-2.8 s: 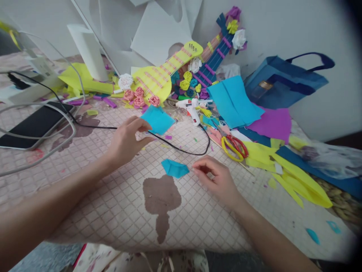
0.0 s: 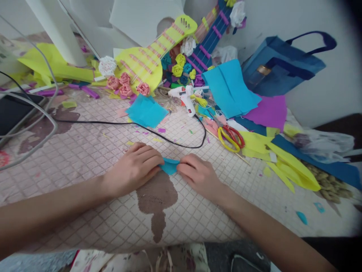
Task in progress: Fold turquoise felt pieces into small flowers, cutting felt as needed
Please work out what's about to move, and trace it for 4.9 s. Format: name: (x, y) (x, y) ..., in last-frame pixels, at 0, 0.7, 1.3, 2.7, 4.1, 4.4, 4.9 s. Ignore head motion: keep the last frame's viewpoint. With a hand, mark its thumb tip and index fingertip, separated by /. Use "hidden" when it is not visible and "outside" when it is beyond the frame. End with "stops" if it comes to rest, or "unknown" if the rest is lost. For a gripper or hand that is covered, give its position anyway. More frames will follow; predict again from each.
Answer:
left hand: (160, 166)/(162, 166) (158, 165)/(160, 170) (158, 163)/(160, 168) (159, 164)/(158, 167) (159, 163)/(162, 160) (158, 164)/(161, 160) (162, 164)/(163, 156)

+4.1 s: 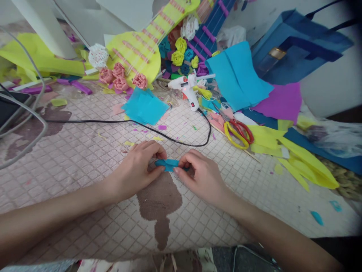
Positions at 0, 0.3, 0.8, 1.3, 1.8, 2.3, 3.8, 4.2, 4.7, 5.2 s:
left hand: (160, 165)/(163, 161) (159, 165)/(163, 161) (164, 165)/(164, 156) (162, 166)/(166, 166) (163, 163)/(164, 165) (163, 158)/(161, 163) (166, 159)/(168, 157) (173, 163)/(171, 165) (175, 165)/(171, 167) (176, 166)/(174, 166)
right hand: (178, 169)/(182, 171) (183, 171)/(183, 168) (183, 172)/(183, 168) (180, 173)/(178, 168) (182, 167)/(180, 169) (183, 161)/(187, 167) (185, 164)/(183, 165) (178, 171)/(178, 162) (177, 169)/(179, 165) (178, 164)/(180, 167)

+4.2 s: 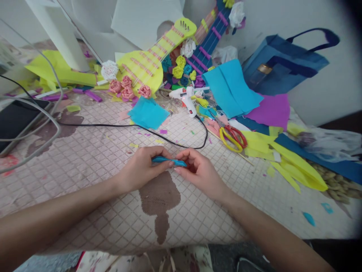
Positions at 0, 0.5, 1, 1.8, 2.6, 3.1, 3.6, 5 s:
small folded turquoise felt piece: (171, 161) (173, 161) (171, 161) (173, 159) (175, 162) (176, 158) (176, 157) (217, 143)
left hand: (173, 163)/(171, 164) (175, 164)/(171, 167) (175, 165)/(174, 166) (171, 158)/(172, 162) (177, 161)/(174, 168) (177, 163)/(173, 164) (177, 164)/(170, 164) (217, 141)/(212, 141)
right hand: (177, 170)/(177, 161) (176, 167)/(179, 164) (178, 163)/(179, 166) (181, 160)/(184, 165) (179, 161)/(179, 165) (183, 158)/(182, 161) (183, 160)/(183, 161) (233, 141)/(237, 135)

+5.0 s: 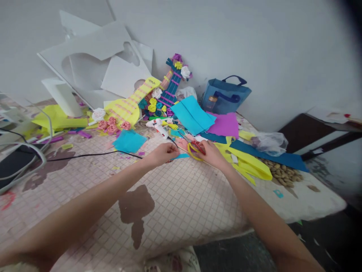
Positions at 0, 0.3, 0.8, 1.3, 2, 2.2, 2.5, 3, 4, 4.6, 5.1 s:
small folded turquoise felt piece: (182, 156) (184, 145) (193, 159) (191, 161) (192, 160) (191, 161) (187, 164) stops
scissors with red and yellow handles: (195, 147) (198, 147) (207, 166) (208, 178) (203, 176) (203, 175) (198, 174) (207, 176) stops
left hand: (179, 154)/(177, 155) (182, 144)/(180, 147) (189, 159)/(190, 158) (187, 160)/(189, 162) (188, 165)/(190, 167) (186, 165)/(186, 165) (154, 156)/(155, 158) (122, 146)/(121, 147) (122, 152)/(124, 144) (131, 162)/(135, 158) (134, 165)/(136, 169)
right hand: (197, 153)/(199, 148) (198, 150)/(202, 144) (212, 172)/(212, 164) (216, 185)/(211, 171) (210, 181)/(204, 171) (208, 180)/(205, 169) (198, 179)/(194, 172) (129, 191)/(131, 195) unknown

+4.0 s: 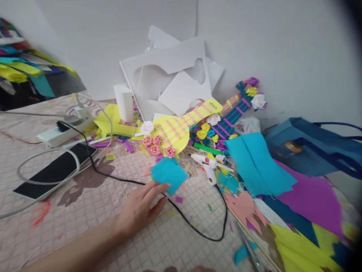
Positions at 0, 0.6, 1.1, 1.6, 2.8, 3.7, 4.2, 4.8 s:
turquoise felt square: (169, 175) (169, 175) (169, 175) (169, 175) (169, 175) (171, 175) (172, 177) (170, 232)
left hand: (161, 197)/(167, 189) (169, 223)/(177, 222) (175, 238)/(174, 244) (174, 240)/(176, 240) (158, 183)/(164, 181) (159, 183)/(165, 180) (164, 182)/(166, 183) (152, 255)/(161, 254)

